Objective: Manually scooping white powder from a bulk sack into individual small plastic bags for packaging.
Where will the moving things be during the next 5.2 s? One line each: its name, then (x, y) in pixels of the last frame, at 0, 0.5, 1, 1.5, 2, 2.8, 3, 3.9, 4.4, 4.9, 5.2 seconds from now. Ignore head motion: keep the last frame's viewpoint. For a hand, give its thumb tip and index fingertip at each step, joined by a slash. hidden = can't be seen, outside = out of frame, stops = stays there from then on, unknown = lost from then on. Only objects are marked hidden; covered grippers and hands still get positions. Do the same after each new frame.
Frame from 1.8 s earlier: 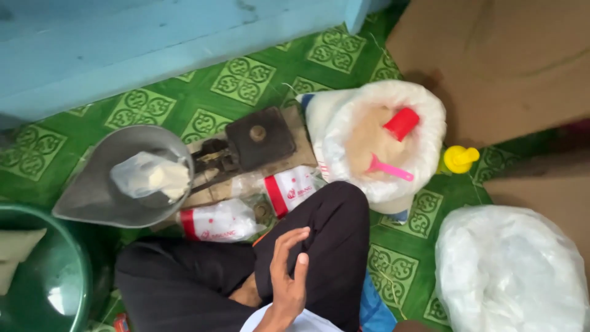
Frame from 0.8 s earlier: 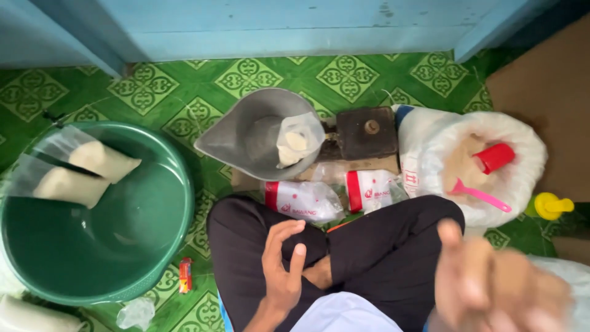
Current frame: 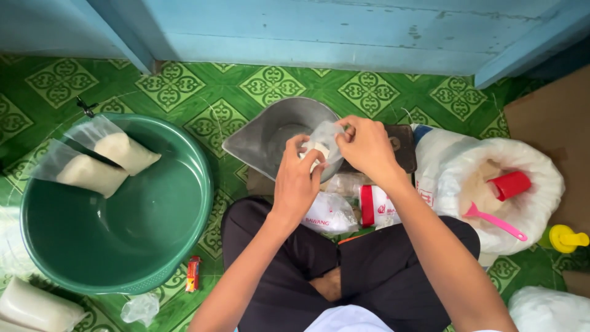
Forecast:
small clear plastic bag of powder: (324, 144) (322, 143) (331, 153) (322, 152) (323, 152) (328, 148) (328, 150) (330, 148) (340, 146) stops
left hand: (324, 164)/(318, 163) (314, 158)/(310, 161) (326, 172)/(325, 156) (302, 168)/(296, 148) (301, 167)/(306, 144) (302, 163)/(305, 159) (300, 163)/(302, 158) (310, 166)/(311, 146) (341, 168)/(349, 143) (328, 170)/(327, 166) (331, 172)/(329, 170)
right hand: (337, 138)/(337, 130) (344, 134)/(337, 126) (354, 148)/(350, 142) (341, 148)/(335, 127) (333, 135)/(331, 133) (343, 131)/(337, 124) (346, 131)/(342, 113) (343, 173)/(344, 163) (352, 146)/(357, 119) (350, 138)/(348, 128) (360, 130)/(353, 123)

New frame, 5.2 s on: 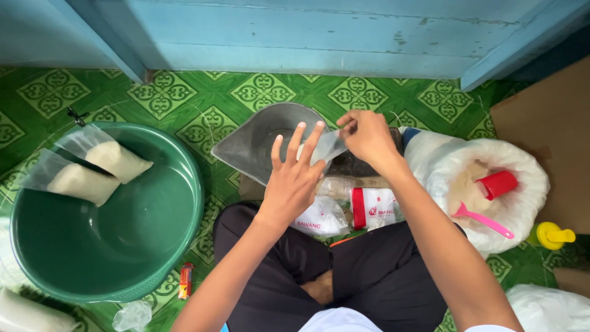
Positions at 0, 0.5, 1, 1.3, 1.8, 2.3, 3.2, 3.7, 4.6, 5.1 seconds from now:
pink plastic spoon: (480, 219) (480, 219) (480, 219) (480, 219) (480, 219) (480, 219) (483, 213) (481, 196) (483, 210) (480, 221)
left hand: (318, 174)/(315, 172) (340, 171)/(325, 165) (338, 171)/(309, 144) (337, 177)/(319, 148) (330, 167)/(328, 152) (377, 165)/(392, 144) (441, 248)/(439, 230) (437, 245)/(438, 230) stops
right hand: (346, 133)/(340, 127) (346, 155)/(348, 152) (347, 161)/(345, 157) (338, 151)/(335, 149) (337, 143)/(339, 144) (414, 178)/(422, 149) (497, 233)/(490, 227) (481, 222)/(478, 216) (495, 230)/(482, 225) (487, 241)/(480, 239)

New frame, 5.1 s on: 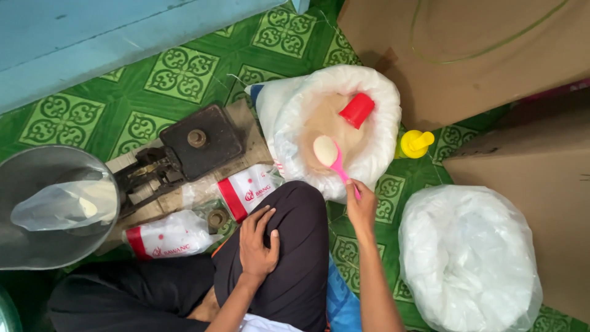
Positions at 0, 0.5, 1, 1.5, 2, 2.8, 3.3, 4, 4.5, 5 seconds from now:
small clear plastic bag of powder: (66, 206) (66, 206) (66, 206) (66, 206) (66, 206) (66, 206) (66, 206) (46, 219) (37, 224) (21, 229)
pink plastic spoon: (336, 165) (332, 167) (333, 166) (342, 164) (352, 160) (264, 172) (106, 215) (41, 220) (30, 224) (7, 232)
left hand: (276, 229)/(275, 210) (277, 230)/(277, 211) (278, 232)/(277, 213) (277, 236)/(278, 214) (267, 236)/(267, 214) (214, 288)/(221, 268) (35, 279)/outside (62, 241)/outside (45, 248)/(31, 246) (47, 253)/(32, 250)
right hand: (350, 182)/(347, 180) (351, 181)/(343, 187) (352, 181)/(344, 186) (351, 178)/(351, 176) (364, 176)/(364, 172) (304, 182)/(312, 166) (161, 207)/(163, 191) (96, 208)/(99, 190) (82, 212)/(90, 193) (60, 217)/(64, 198)

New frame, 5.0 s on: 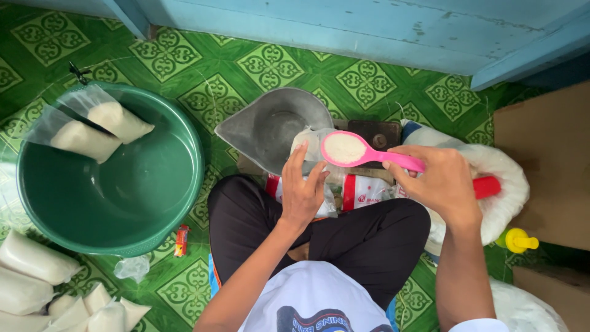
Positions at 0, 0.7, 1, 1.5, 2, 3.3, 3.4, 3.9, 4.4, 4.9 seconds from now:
pink plastic spoon: (370, 155) (355, 151) (352, 150) (350, 150) (352, 150) (351, 152) (346, 152) (341, 150) (379, 155) (504, 195)
left hand: (325, 169)/(324, 163) (324, 179)/(320, 171) (285, 190)/(277, 183) (252, 200)/(234, 187) (251, 198)/(236, 185) (252, 198)/(236, 185) (252, 198)/(236, 185) (251, 199)/(235, 185) (249, 200)/(232, 187) (253, 200)/(237, 186)
right hand: (392, 163)/(392, 152) (376, 158)/(376, 149) (370, 159)/(370, 148) (366, 158)/(368, 151) (367, 158)/(371, 153) (365, 160)/(371, 154) (358, 160)/(362, 155) (351, 163)/(353, 155) (395, 163)/(397, 156) (514, 212)/(519, 203)

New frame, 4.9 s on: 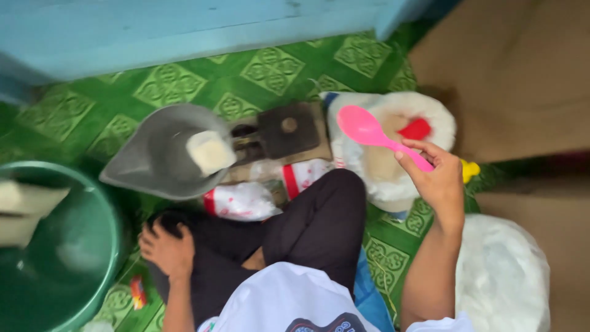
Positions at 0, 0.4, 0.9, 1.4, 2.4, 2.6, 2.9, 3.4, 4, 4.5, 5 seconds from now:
pink plastic spoon: (385, 140) (411, 175) (385, 153) (390, 159) (388, 168) (387, 167) (395, 167) (398, 169) (410, 164) (393, 144) (296, 140)
left hand: (181, 227)/(157, 220) (186, 222)/(165, 217) (186, 221)/(164, 216) (184, 222)/(162, 217) (185, 221)/(162, 216) (185, 222)/(164, 214) (185, 221)/(163, 215) (184, 223)/(165, 213) (182, 223)/(159, 217) (172, 231)/(151, 226) (195, 208)/(164, 198)
right hand: (397, 154)/(402, 143) (416, 192)/(416, 185) (380, 158)/(382, 167) (399, 173)/(392, 175) (400, 187)/(392, 186) (402, 185)/(392, 187) (402, 183)/(400, 182) (403, 186)/(401, 182) (419, 182)/(418, 179) (419, 159)/(419, 154) (321, 144)/(324, 138)

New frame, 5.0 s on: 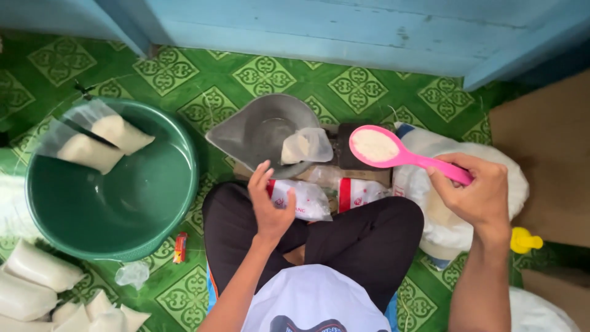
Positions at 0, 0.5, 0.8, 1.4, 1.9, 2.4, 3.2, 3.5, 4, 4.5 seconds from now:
small clear plastic bag of powder: (305, 147) (302, 143) (299, 143) stops
pink plastic spoon: (406, 157) (357, 147) (348, 145) (335, 144) (331, 144) (331, 144) (330, 145) (330, 144) (331, 144) (324, 142)
left hand: (290, 188)/(272, 170) (319, 169)/(288, 131) (319, 167)/(291, 132) (319, 167)/(291, 132) (317, 167)/(290, 132) (314, 169)/(292, 140) (306, 166)/(288, 142) (305, 165)/(283, 140) (304, 166)/(282, 140) (300, 166)/(277, 138)
right hand: (432, 167)/(435, 163) (380, 156)/(380, 144) (370, 151)/(369, 139) (354, 150)/(355, 139) (349, 149)/(350, 139) (349, 150)/(351, 141) (347, 150)/(350, 142) (346, 149)/(350, 144) (346, 148)/(349, 145) (335, 150)/(338, 143)

